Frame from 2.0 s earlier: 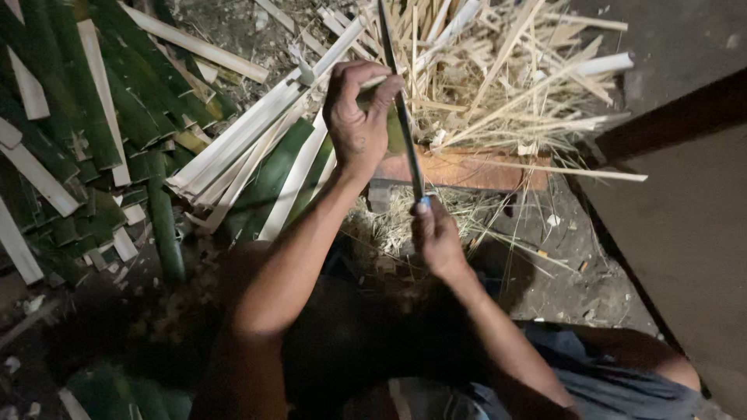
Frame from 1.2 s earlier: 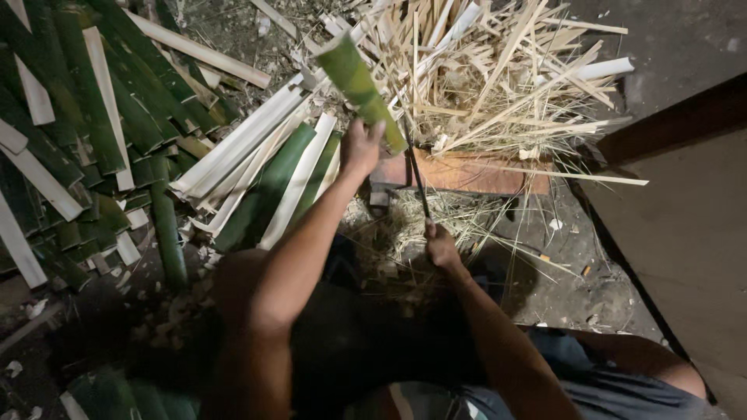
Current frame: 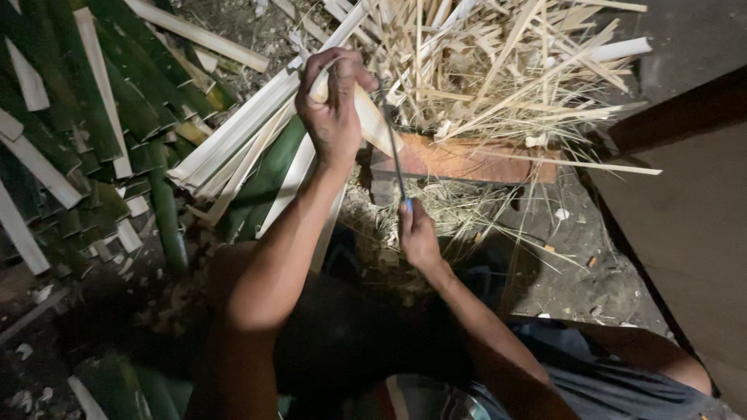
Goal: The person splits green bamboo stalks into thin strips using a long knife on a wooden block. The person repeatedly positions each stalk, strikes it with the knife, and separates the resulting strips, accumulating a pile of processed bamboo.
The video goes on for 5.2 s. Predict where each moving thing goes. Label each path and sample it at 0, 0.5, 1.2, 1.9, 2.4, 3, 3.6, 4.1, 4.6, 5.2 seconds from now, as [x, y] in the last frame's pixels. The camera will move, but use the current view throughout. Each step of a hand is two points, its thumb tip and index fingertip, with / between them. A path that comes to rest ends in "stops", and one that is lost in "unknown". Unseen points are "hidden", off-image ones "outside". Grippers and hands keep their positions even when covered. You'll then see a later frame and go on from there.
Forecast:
long knife with blue handle: [393, 149] [391, 129] [402, 135] [407, 150] [351, 154] [310, 182] [539, 126] [571, 52] [477, 18] [408, 48]
yellow-green bamboo slat: [364, 114] [360, 115] [362, 96] [330, 80] [263, 89] [22, 143] hidden hidden hidden hidden
heap of pale bamboo shavings: [490, 68] [490, 68] [490, 68] [490, 68] [490, 68] [490, 68] [491, 64] [503, 58] [452, 47] [436, 52]
left hand: [347, 63]/[354, 55] [346, 75]/[361, 89] [376, 75]/[334, 40] [362, 101]/[344, 91] [316, 182]/[305, 168] [102, 182]/[58, 202] [424, 159]/[416, 119] [474, 77]/[452, 38] [421, 103]/[401, 89] [353, 98]/[349, 93]
right hand: [408, 209]/[407, 215] [417, 218]/[414, 225] [414, 194]/[411, 210] [421, 194]/[422, 207] [381, 202]/[382, 216] [347, 219]/[353, 226] [506, 187]/[528, 184] [531, 95]/[535, 102] [450, 69]/[458, 61] [430, 111]/[433, 106]

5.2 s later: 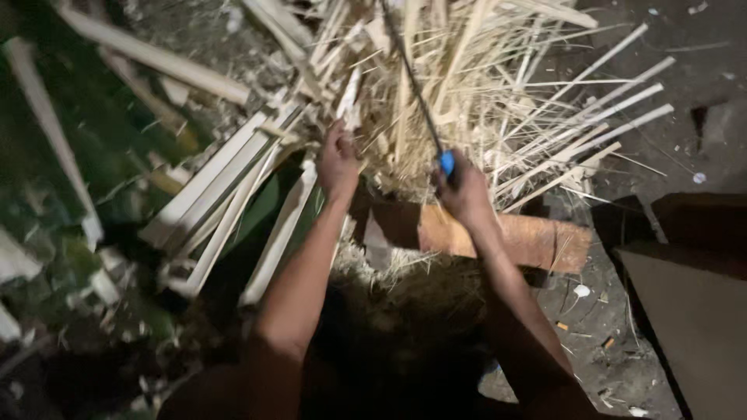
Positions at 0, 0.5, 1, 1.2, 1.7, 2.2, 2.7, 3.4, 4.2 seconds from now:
long knife with blue handle: [414, 87] [362, 212] [388, 168] [443, 177] [524, 214] outside [622, 221] [613, 362] [617, 360]
green bamboo slat with pale inside: [280, 231] [280, 231] [293, 192] [266, 159] [412, 213] [577, 372] [559, 368] [504, 360] [513, 381]
heap of pale bamboo shavings: [449, 93] [475, 96] stops
left hand: [345, 138]/[342, 129] [317, 239]/[305, 221] [279, 224]/[268, 221] [282, 207]/[265, 191] [428, 203]/[434, 177] [547, 413]/[561, 378] outside [526, 385]/[539, 332] [517, 386]/[560, 371]
right hand: [435, 167]/[441, 159] [400, 258]/[403, 249] [419, 245]/[423, 238] [427, 242]/[437, 246] [497, 304]/[511, 287] [620, 376]/[700, 352] [557, 376]/[622, 320] outside outside

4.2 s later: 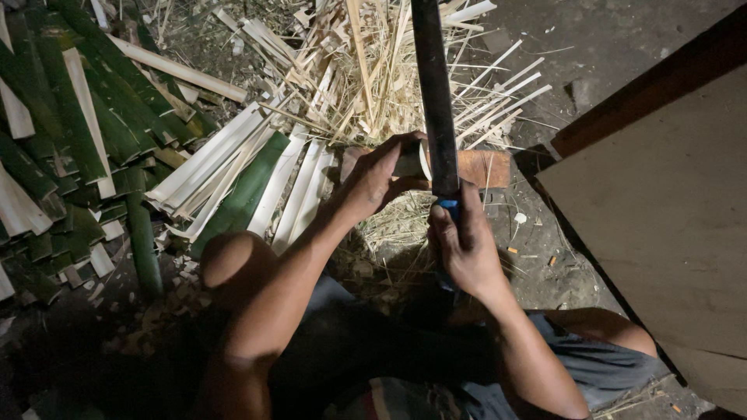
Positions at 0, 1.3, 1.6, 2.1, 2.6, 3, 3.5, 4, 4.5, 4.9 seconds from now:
long knife with blue handle: [435, 99] [411, 72] [393, 146] [387, 161] [376, 155] [383, 64] [373, 142] [377, 161] [378, 161] [399, 174]
green bamboo slat with pale inside: [409, 161] [401, 132] [382, 142] [364, 118] [353, 107] [356, 93] [351, 100] [353, 89] [349, 91] [346, 102]
left hand: [414, 171]/[427, 140] [375, 35]/outside [381, 90]/[371, 99] [343, 58]/[364, 61] [337, 64]/[344, 57] [363, 57]/[352, 27] [343, 66]/[355, 64] [335, 57]/[349, 70] [329, 57]/[339, 69] [352, 55]/[341, 47]
right hand: [442, 219]/[448, 189] [468, 175]/[475, 137] [410, 174]/[418, 160] [396, 182]/[408, 182] [374, 198]/[378, 178] [397, 172]/[404, 160] [385, 186]/[389, 192] [381, 180]/[390, 178] [388, 190]/[395, 184] [425, 225]/[435, 210]

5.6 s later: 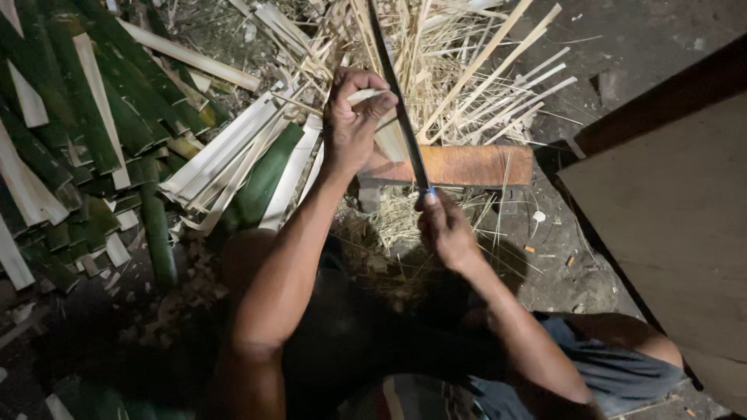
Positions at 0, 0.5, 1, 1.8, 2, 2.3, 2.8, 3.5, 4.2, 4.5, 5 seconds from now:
long knife with blue handle: [399, 105] [409, 169] [406, 170] [416, 185] [406, 148] [387, 99] [399, 152] [459, 168] [414, 137] [395, 153] [386, 133]
green bamboo slat with pale inside: [385, 126] [376, 126] [369, 121] [384, 124] [384, 126] [380, 118] [370, 112] [366, 42] [375, 118] [367, 131] [361, 128]
left hand: [395, 101]/[388, 92] [380, 92]/[368, 82] [349, 79]/[347, 77] [385, 91]/[368, 84] [394, 92]/[379, 85] [383, 84]/[367, 80] [370, 82]/[334, 72] [353, 70]/[361, 77] [357, 69]/[363, 58] [333, 83]/[345, 90] [346, 89]/[359, 105]
right hand: [433, 198]/[420, 211] [427, 207]/[426, 222] [409, 210]/[410, 223] [427, 221]/[428, 235] [429, 212]/[425, 227] [414, 196]/[408, 212] [420, 212]/[418, 216] [463, 204]/[458, 214] [430, 202]/[424, 208] [403, 211]/[401, 217] [415, 223]/[411, 234]

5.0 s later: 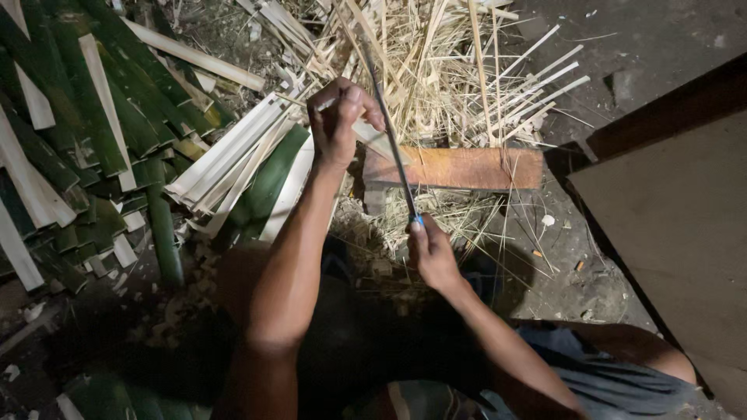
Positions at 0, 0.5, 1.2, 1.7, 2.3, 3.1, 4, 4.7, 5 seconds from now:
long knife with blue handle: [390, 134] [405, 140] [398, 140] [422, 172] [371, 161] [218, 194] [293, 174] [356, 88] [452, 102]
green bamboo slat with pale inside: [365, 132] [378, 125] [372, 119] [360, 109] [325, 85] [23, 158] hidden hidden hidden
dark green bamboo slat with pale inside: hidden hidden hidden [310, 196] [310, 196] [310, 196] [302, 201] [296, 74] [405, 78]
left hand: [351, 92]/[364, 108] [387, 93]/[352, 65] [373, 86]/[345, 78] [382, 129]/[369, 116] [346, 182]/[336, 162] [102, 191]/[93, 198] [292, 226]/[278, 217] [321, 158]/[293, 140] [424, 140]/[393, 89]
right hand: [418, 226]/[414, 236] [429, 217]/[424, 225] [415, 214]/[411, 226] [428, 225]/[430, 234] [399, 216]/[398, 232] [275, 232]/[287, 242] [327, 217]/[338, 224] [375, 194]/[381, 181] [453, 215]/[461, 190]

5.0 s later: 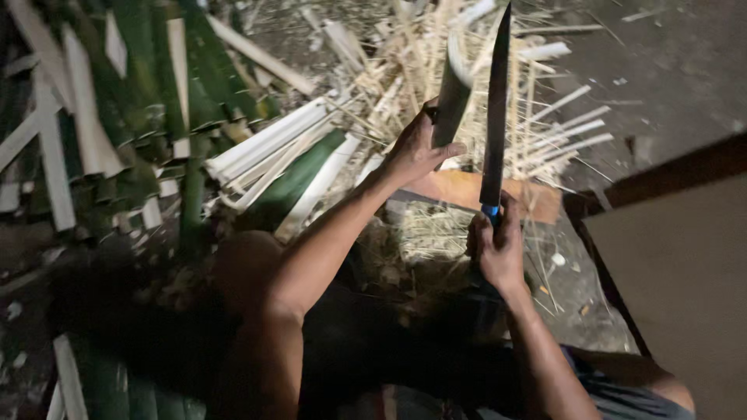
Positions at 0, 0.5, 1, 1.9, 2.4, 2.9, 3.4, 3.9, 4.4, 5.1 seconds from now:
long knife with blue handle: [496, 117] [553, 125] [553, 127] [529, 100] [477, 108] [442, 175] [435, 173] [452, 165] [436, 170] [435, 160]
dark green bamboo slat with pale inside: [451, 99] [480, 169] [486, 178] [476, 171] [468, 151] [428, 163] [430, 143] [453, 121] [418, 132] [424, 118]
left hand: [463, 150]/[443, 102] [478, 168]/[500, 148] [475, 178]/[508, 160] [480, 194]/[464, 132] [518, 39]/[483, 51] [451, 92]/[436, 105] [437, 95]/[440, 91] [486, 62]/[494, 55] [422, 70]/[429, 58] [431, 62]/[436, 69]
right hand: [481, 216]/[491, 196] [532, 239]/[537, 206] [534, 232]/[531, 215] [544, 208]/[565, 187] [504, 190]/[517, 176] [473, 188]/[480, 175] [428, 208]/[442, 199] [447, 201]/[454, 192] [445, 230]/[449, 227] [442, 216]/[452, 215]

